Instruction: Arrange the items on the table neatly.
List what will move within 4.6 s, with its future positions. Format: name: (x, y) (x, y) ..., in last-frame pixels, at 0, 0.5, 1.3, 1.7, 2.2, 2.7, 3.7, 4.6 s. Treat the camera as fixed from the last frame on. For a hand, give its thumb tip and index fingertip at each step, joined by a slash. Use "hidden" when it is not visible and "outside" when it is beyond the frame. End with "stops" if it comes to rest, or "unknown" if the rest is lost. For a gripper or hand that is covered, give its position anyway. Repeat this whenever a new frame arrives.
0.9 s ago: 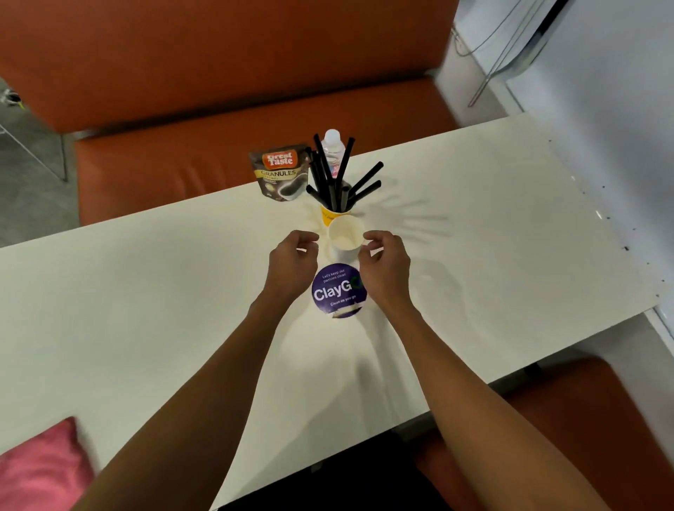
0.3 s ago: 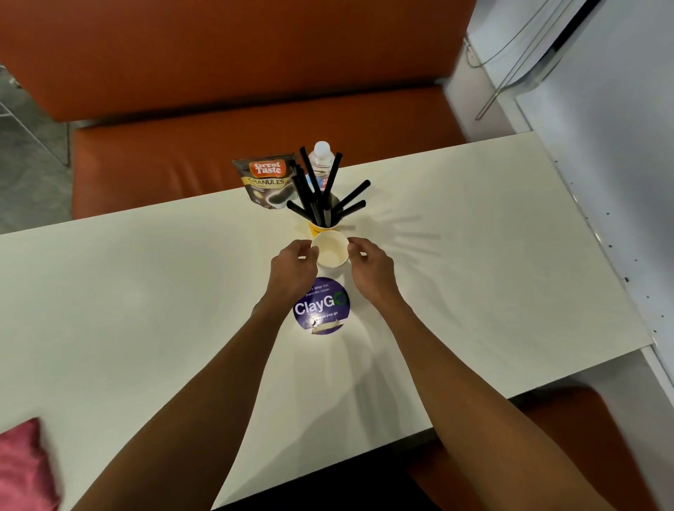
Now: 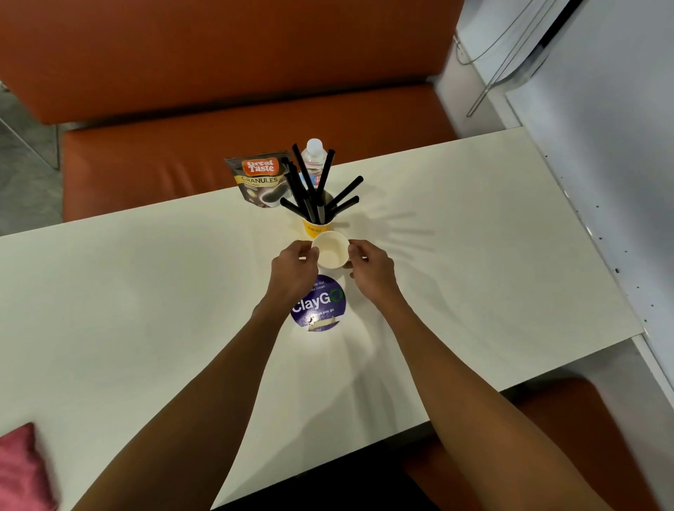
white paper cup: (331, 252) (357, 281) (368, 320) stops
yellow cup of black straws: (318, 214) (318, 214) (318, 214) (318, 214) (318, 214) (326, 220) (360, 275) (361, 271)
left hand: (314, 246)/(310, 243) (331, 276)/(340, 273) (344, 304)/(348, 314) (313, 259)/(321, 259) (284, 213)/(289, 215) (302, 226)/(307, 212) (340, 261)/(340, 264) (302, 173)/(292, 167)
right hand: (354, 246)/(347, 244) (381, 280)/(372, 277) (395, 316)/(383, 312) (381, 251)/(371, 249) (350, 211)/(339, 207) (349, 217)/(342, 217) (387, 270)/(380, 271) (323, 136)/(325, 130)

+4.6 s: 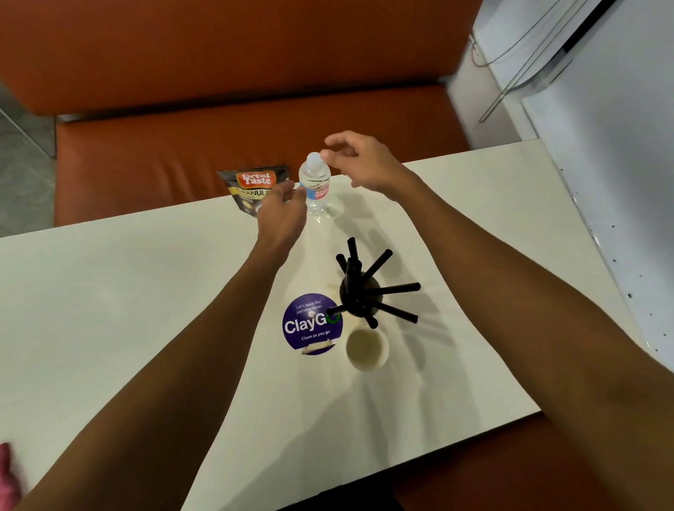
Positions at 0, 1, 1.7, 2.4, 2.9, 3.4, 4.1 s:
small clear water bottle: (315, 184) (333, 229) (339, 255) stops
Great Taste coffee pouch: (253, 191) (253, 191) (253, 191) (253, 191) (256, 193) (265, 192) (278, 243)
left hand: (300, 189)/(290, 181) (321, 214)/(314, 216) (327, 245)/(324, 243) (265, 215)/(263, 206) (202, 175)/(199, 165) (225, 179)/(224, 164) (229, 224)/(234, 219)
right hand: (323, 152)/(327, 143) (343, 205)/(338, 211) (358, 221)/(349, 237) (326, 184)/(325, 181) (262, 168)/(265, 148) (265, 179)/(266, 165) (284, 223)/(281, 212)

